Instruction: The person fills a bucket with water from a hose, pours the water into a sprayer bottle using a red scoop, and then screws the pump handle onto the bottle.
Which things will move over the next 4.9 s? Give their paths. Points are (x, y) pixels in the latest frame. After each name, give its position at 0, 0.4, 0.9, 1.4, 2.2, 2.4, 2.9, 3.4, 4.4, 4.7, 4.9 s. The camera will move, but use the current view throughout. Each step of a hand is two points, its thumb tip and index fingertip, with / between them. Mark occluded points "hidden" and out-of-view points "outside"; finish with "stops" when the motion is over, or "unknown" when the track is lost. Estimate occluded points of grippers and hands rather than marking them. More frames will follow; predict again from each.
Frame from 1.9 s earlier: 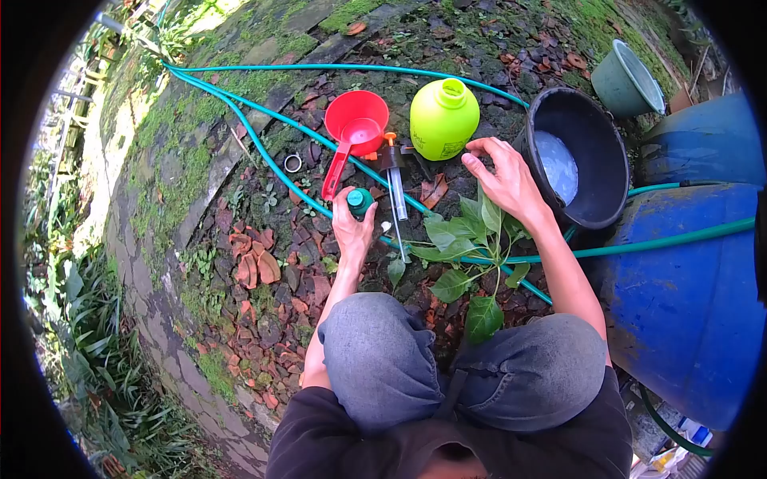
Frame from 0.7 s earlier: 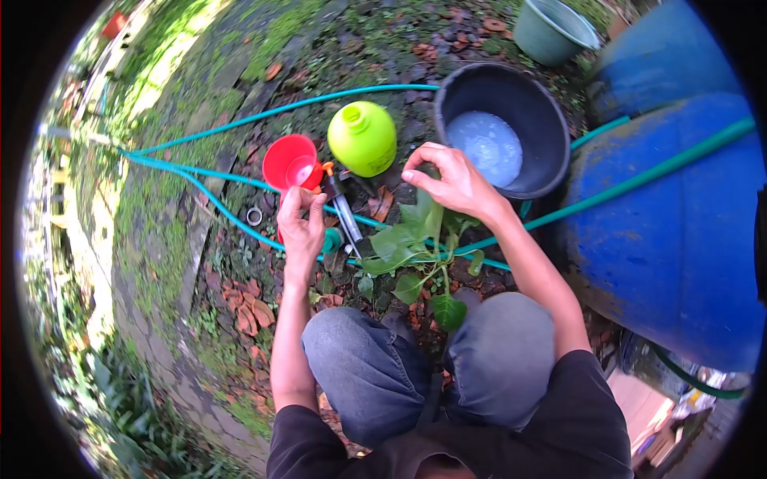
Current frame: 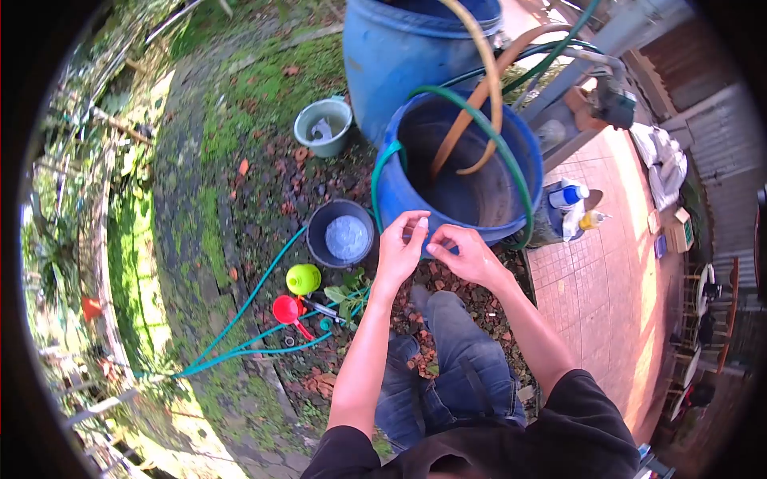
dark green water hose: (506, 153) (502, 144) (591, 41) (630, 6) (619, 5) (606, 11) (620, 14) (622, 14) (547, 63) (484, 142) (419, 224)
left hand: (424, 220)/(427, 216) (481, 99)/(471, 115) (539, 35)/(535, 37) outside outside (574, 3)/(576, 6) (604, 14)/(604, 18) (611, 19)/(609, 20) (537, 87)/(551, 95) (478, 173)/(499, 179) (426, 244)/(451, 245)
right hand: (430, 248)/(435, 245) (568, 135)/(568, 137) outside unknown

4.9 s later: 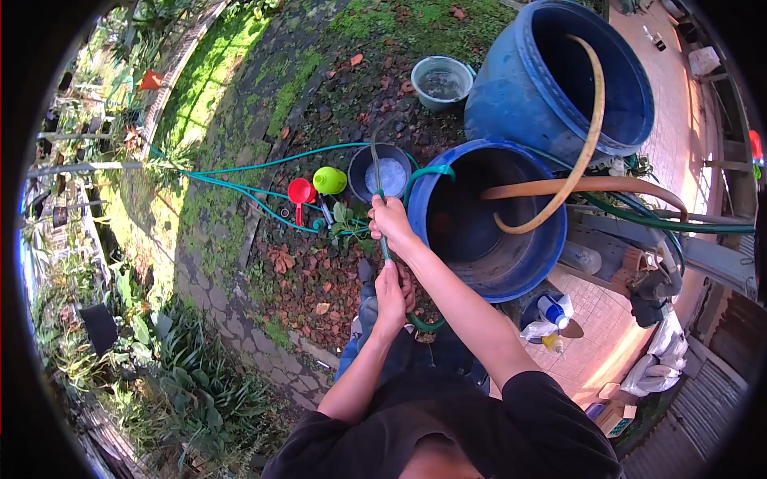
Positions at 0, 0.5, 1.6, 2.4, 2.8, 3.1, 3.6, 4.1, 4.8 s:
dark green water hose: (386, 251) (360, 259) (374, 245) (378, 247) stops
left hand: (388, 262)/(404, 276) (355, 230)/(360, 241) (371, 205)/(379, 210) (375, 209)/(382, 213) stops
right hand: (375, 195)/(374, 206) (358, 202)/(356, 210) (372, 206)/(368, 215) (374, 209)/(372, 218) (376, 211)/(374, 220) stops

